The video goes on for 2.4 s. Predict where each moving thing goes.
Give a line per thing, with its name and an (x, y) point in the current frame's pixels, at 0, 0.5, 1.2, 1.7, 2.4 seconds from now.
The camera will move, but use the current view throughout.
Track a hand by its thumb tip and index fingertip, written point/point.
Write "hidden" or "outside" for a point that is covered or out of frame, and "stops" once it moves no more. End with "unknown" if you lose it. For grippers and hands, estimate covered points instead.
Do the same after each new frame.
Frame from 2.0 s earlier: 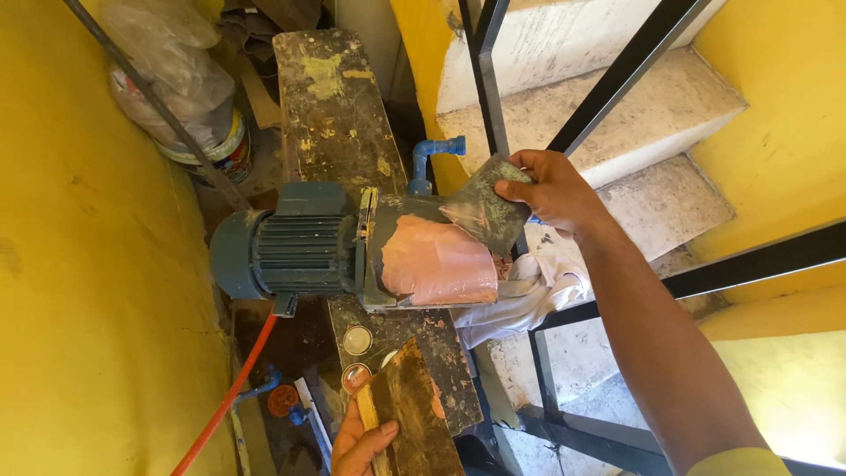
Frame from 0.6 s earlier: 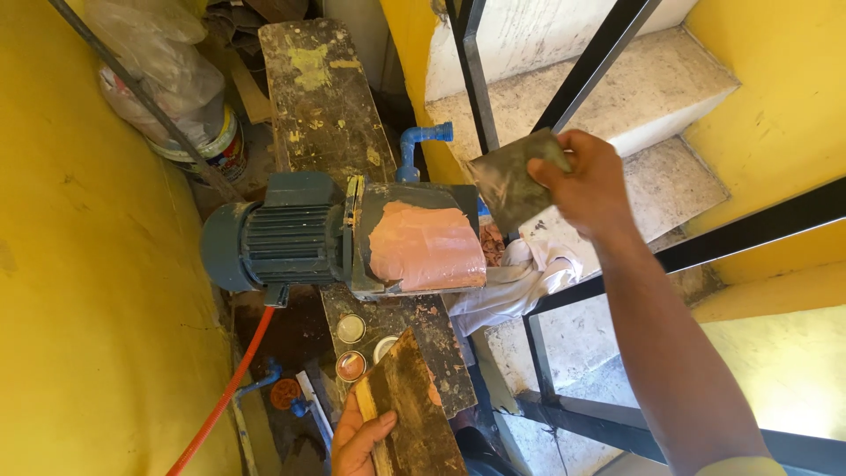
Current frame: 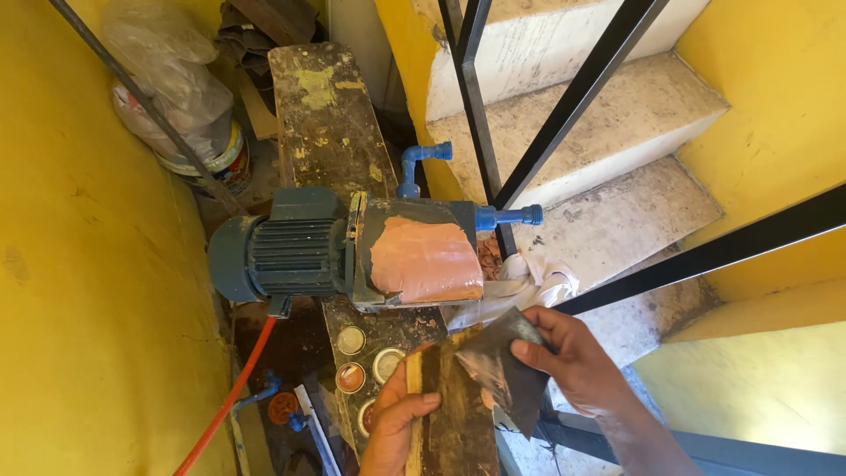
small flat metal spreader blade: (505, 366) (515, 405) (458, 226) (454, 228) (505, 393)
wide putty scraper with wooden grip: (449, 410) (407, 374) (379, 413) (374, 414) (466, 433)
left hand: (431, 400)/(433, 347) (396, 375)/(365, 326) (365, 415)/(341, 365) (358, 418)/(337, 368) (449, 414)/(449, 363)
right hand: (516, 346)/(504, 330) (528, 432)/(533, 433) (465, 210)/(467, 198) (463, 210)/(473, 201) (519, 363)/(507, 355)

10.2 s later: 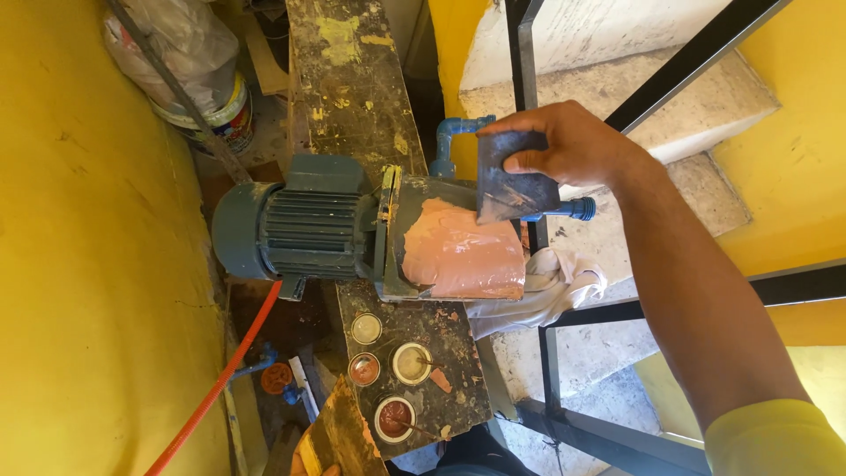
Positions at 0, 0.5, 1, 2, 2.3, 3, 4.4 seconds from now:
small flat metal spreader blade: (516, 176) (479, 188) (554, 215) (512, 409) (518, 427) (545, 373) (597, 390)
wide putty scraper with wooden grip: hidden hidden (384, 425) (438, 406) (459, 390) (422, 393) (411, 358)
right hand: (506, 171)/(481, 132) (472, 182)/(449, 145) (563, 198)/(559, 179) (545, 423)/(527, 387) (552, 439)/(531, 387) (540, 408)/(538, 398) (610, 400)/(612, 377)

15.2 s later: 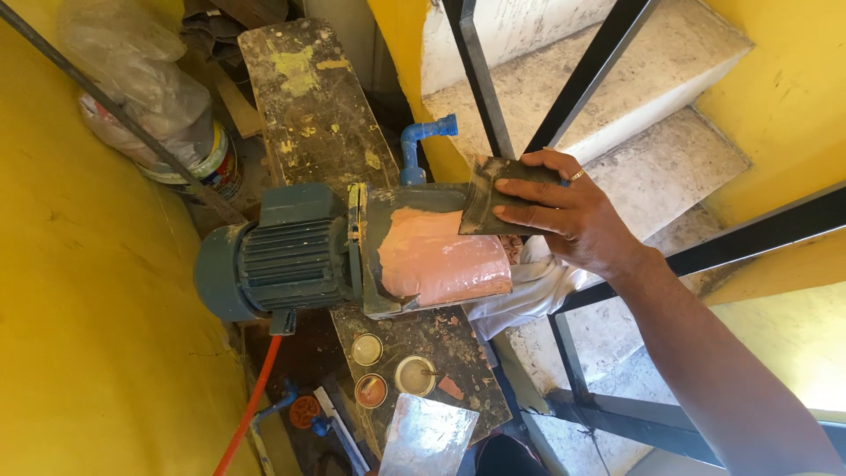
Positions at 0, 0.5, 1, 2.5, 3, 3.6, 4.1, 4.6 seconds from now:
small flat metal spreader blade: (509, 198) (527, 209) (545, 307) (513, 202) (560, 217) (545, 361) (525, 220) (508, 215)
wide putty scraper with wooden grip: hidden hidden (458, 417) (415, 424) (428, 417) (453, 383) (404, 398) (403, 402)
right hand: (526, 220)/(496, 215) (530, 235)/(518, 222) (563, 328)/(554, 315) (522, 222)/(502, 223) (563, 235)/(551, 234) (569, 379)/(559, 361) (549, 239)/(539, 215) (540, 229)/(526, 212)

